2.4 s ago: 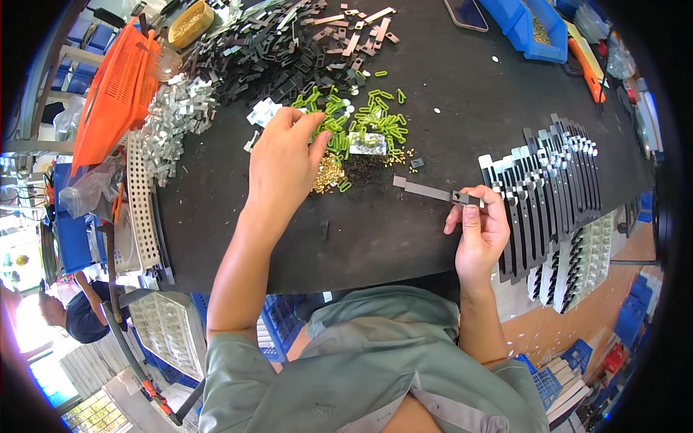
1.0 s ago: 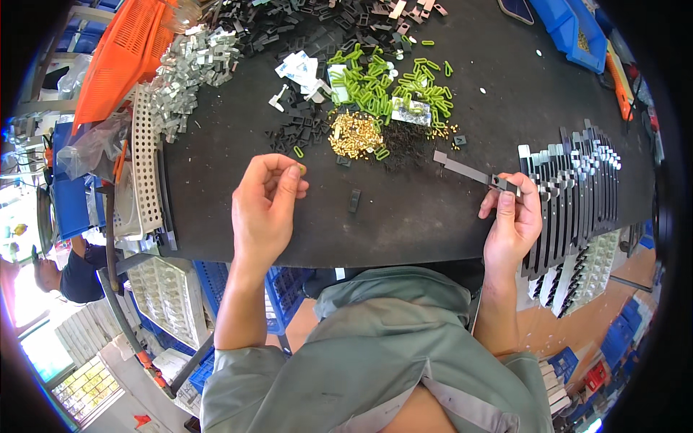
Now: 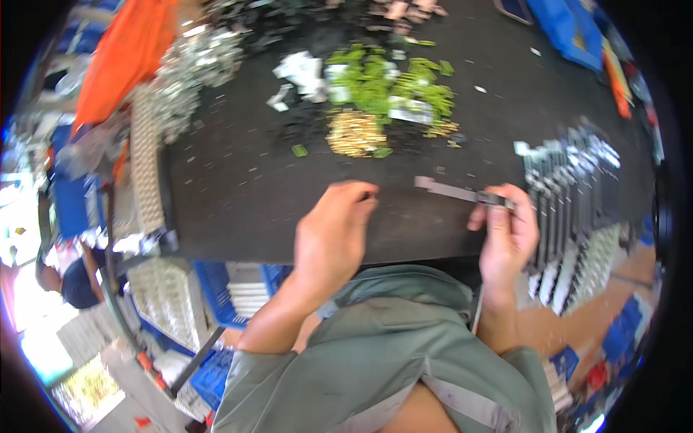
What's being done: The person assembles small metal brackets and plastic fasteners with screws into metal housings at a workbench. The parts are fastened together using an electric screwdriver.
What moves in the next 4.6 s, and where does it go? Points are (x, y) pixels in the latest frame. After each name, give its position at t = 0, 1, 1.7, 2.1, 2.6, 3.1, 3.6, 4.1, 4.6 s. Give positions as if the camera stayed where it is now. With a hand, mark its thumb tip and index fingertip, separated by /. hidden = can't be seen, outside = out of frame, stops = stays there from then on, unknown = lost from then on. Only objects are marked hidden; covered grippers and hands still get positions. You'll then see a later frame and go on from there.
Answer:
metal slider strip with bracket: (462, 194) (441, 206) (509, 168) (504, 174) (491, 176) stops
long slotted metal housing: (167, 199) hidden (401, 196) (392, 198) (394, 196) (394, 196) (401, 197) stops
black rectangular plastic clip: (368, 196) (389, 205) (466, 143) (462, 147) (446, 148) (444, 143) (443, 146) stops
left hand: (366, 202)/(368, 190) (178, 158)/(168, 160) (354, 226)/(351, 190) (328, 219)/(330, 202) (413, 63)/(416, 54) (414, 31)/(412, 26) (373, 207)/(391, 196) (368, 211)/(387, 200) (374, 211)/(392, 196)
right hand: (496, 203)/(497, 190) (475, 204)/(474, 194) (538, 192)/(538, 173) (529, 190)/(530, 177) (519, 191)/(518, 180) stops

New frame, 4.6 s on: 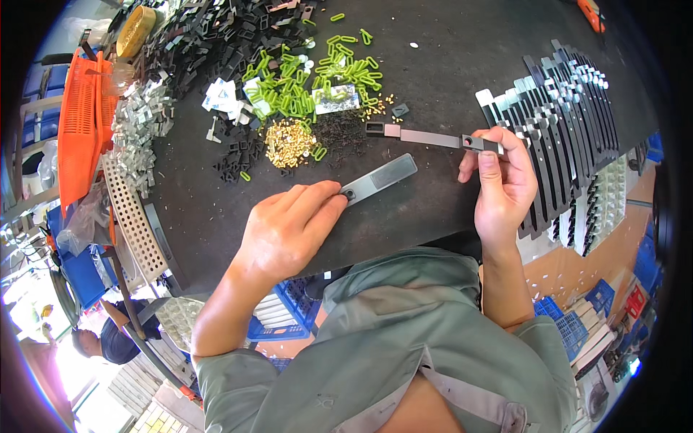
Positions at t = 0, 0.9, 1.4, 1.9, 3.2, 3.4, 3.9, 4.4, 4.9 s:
metal slider strip with bracket: (444, 141) (431, 178) (419, 181) (416, 183) hidden hidden hidden hidden hidden
long slotted metal housing: (349, 195) (295, 207) (300, 213) (305, 212) (418, 245) (406, 257) (323, 211) (315, 202) (315, 202)
left hand: (326, 218)/(339, 198) (285, 219)/(283, 213) (288, 228)/(287, 220) (294, 225)/(293, 218) (412, 257)/(397, 249) (393, 257)/(376, 251) (310, 246)/(296, 236) (224, 72)/(210, 64) (228, 77)/(226, 67)
right hand: (486, 149)/(484, 132) (476, 168)/(473, 155) (455, 171)/(451, 159) (452, 172)/(448, 161) (483, 273)/(488, 247) (463, 294)/(466, 264) outside unknown

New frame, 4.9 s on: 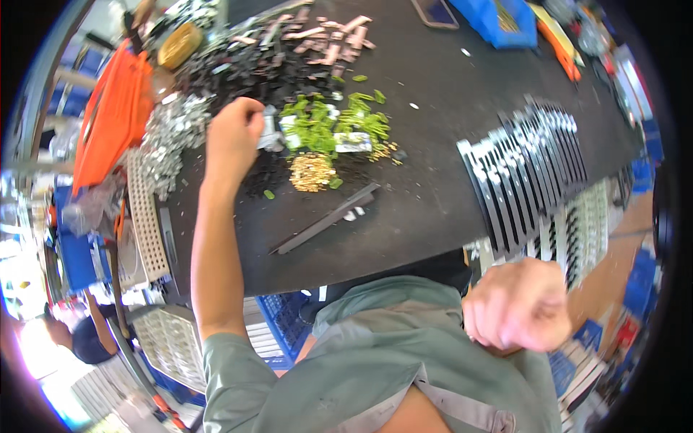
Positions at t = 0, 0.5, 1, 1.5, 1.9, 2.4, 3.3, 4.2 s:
long slotted metal housing: (327, 220) (327, 220) (327, 220) (327, 220) (327, 220) (327, 220) (334, 216) (329, 239)
black adhesive cover plate: hidden hidden (305, 165) (329, 169) (318, 190) (319, 205) (320, 230) (369, 213)
left hand: (258, 116)/(256, 107) (274, 145)/(263, 136) (290, 186)/(292, 164) (303, 188)/(305, 180) (321, 208)/(316, 187) (350, 231)/(357, 210) (313, 249)/(310, 234) (364, 229)/(366, 213)
right hand: (525, 336)/(505, 340) (385, 256)/(370, 247) (333, 174)/(322, 184) (352, 156)/(354, 168) (333, 214)/(327, 199) (363, 223)/(373, 231) (305, 285)/(299, 255) (318, 283)/(298, 264)

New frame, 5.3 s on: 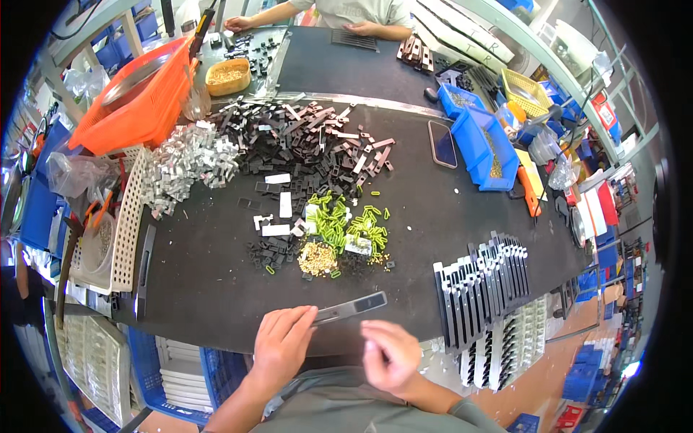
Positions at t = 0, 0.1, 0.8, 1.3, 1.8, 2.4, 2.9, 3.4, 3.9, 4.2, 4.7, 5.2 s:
long slotted metal housing: (328, 314) (356, 312) (431, 296) (433, 303) stops
black adhesive cover plate: (369, 302) (397, 295) hidden hidden hidden hidden hidden hidden hidden hidden hidden hidden
small silver metal bracket: hidden hidden hidden hidden hidden (357, 315) (361, 315) (375, 305) (373, 311) stops
small black square plastic block: (390, 263) (390, 263) (390, 263) (390, 263) (390, 263) (390, 263) (386, 279) (381, 295) (377, 311) (374, 316) (368, 315) (375, 315)
left hand: (313, 332)/(314, 311) (332, 332)/(333, 310) (332, 320)/(334, 305) (188, 195)/(177, 186) (179, 196)/(172, 191) (347, 320)/(353, 298) (380, 269)/(383, 259) (371, 309)/(386, 287) (310, 298)/(305, 286) (325, 288)/(317, 284) (301, 289)/(295, 290) (273, 305)/(270, 296)
right hand: (365, 341)/(363, 330) (377, 326)/(382, 305) (434, 303)/(445, 286) (374, 351)/(375, 325) (374, 350)/(366, 333) (367, 320)/(360, 309) (365, 319)/(364, 310) (383, 307)/(366, 298) (381, 314)/(378, 305) (379, 319)/(376, 308) (377, 319)/(373, 309) (382, 316)/(378, 305)

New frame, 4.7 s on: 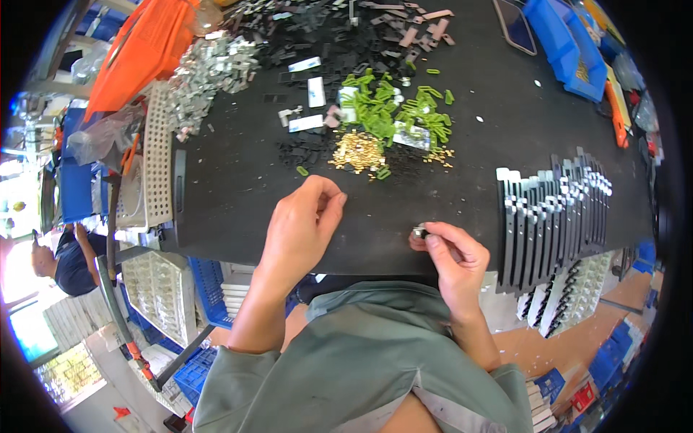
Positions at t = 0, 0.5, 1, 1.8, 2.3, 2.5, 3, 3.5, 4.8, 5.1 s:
small silver metal bracket: (420, 232) (426, 232) (392, 235) (407, 218) (390, 225) (390, 232) (386, 233) (405, 224) (410, 216) (409, 218)
small black square plastic block: (423, 233) (430, 234) (395, 237) (405, 217) (391, 225) (388, 232) (389, 235) (406, 228) (413, 219) (412, 219)
left hand: (339, 197)/(332, 197) (307, 216)/(304, 206) (323, 193)/(319, 188) (374, 244)/(382, 227) (357, 221)/(362, 213) (372, 231)/(375, 223) (364, 223)/(369, 218) (340, 172)/(335, 165) (331, 218)/(327, 209) (333, 218)/(332, 213)
right hand: (432, 240)/(429, 226) (439, 238)/(436, 223) (396, 245)/(396, 225) (407, 224)/(400, 210) (394, 234)/(388, 216) (390, 241)/(386, 222) (395, 244)/(391, 231) (413, 236)/(411, 223) (418, 230)/(418, 213) (424, 226)/(418, 211)

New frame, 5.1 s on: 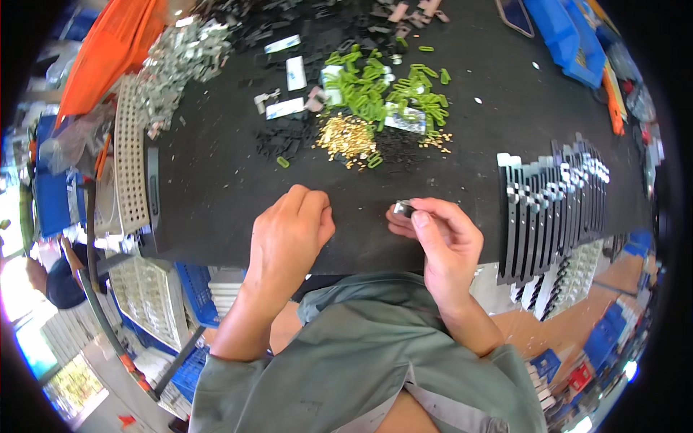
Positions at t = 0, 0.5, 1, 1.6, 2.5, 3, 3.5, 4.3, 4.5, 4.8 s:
small silver metal bracket: (403, 209) (393, 208) (404, 211) (391, 216) (410, 218) (404, 213) (403, 201) (396, 216) (395, 217) (402, 218)
small black square plastic block: (407, 210) (397, 209) (406, 211) (392, 216) (412, 218) (406, 212) (405, 200) (394, 216) (393, 217) (400, 218)
flat metal strip with hole: hidden hidden hidden hidden (322, 213) (331, 212) (371, 207) (347, 224) (377, 219) hidden
left hand: (319, 212)/(318, 206) (387, 219)/(380, 215) (335, 187)/(334, 164) (353, 1)/outside (322, 221)/(326, 194) (304, 227)/(298, 209) (368, 219)/(366, 195) (376, 232)/(379, 205) (373, 226)/(375, 207) (381, 229)/(380, 213)
right hand: (420, 217)/(413, 201) (416, 211)/(403, 204) (401, 215)/(397, 203) (394, 220)/(387, 211) (410, 219)/(407, 208) (405, 217)/(401, 203) (406, 206)/(401, 190) (402, 216)/(395, 203) stops

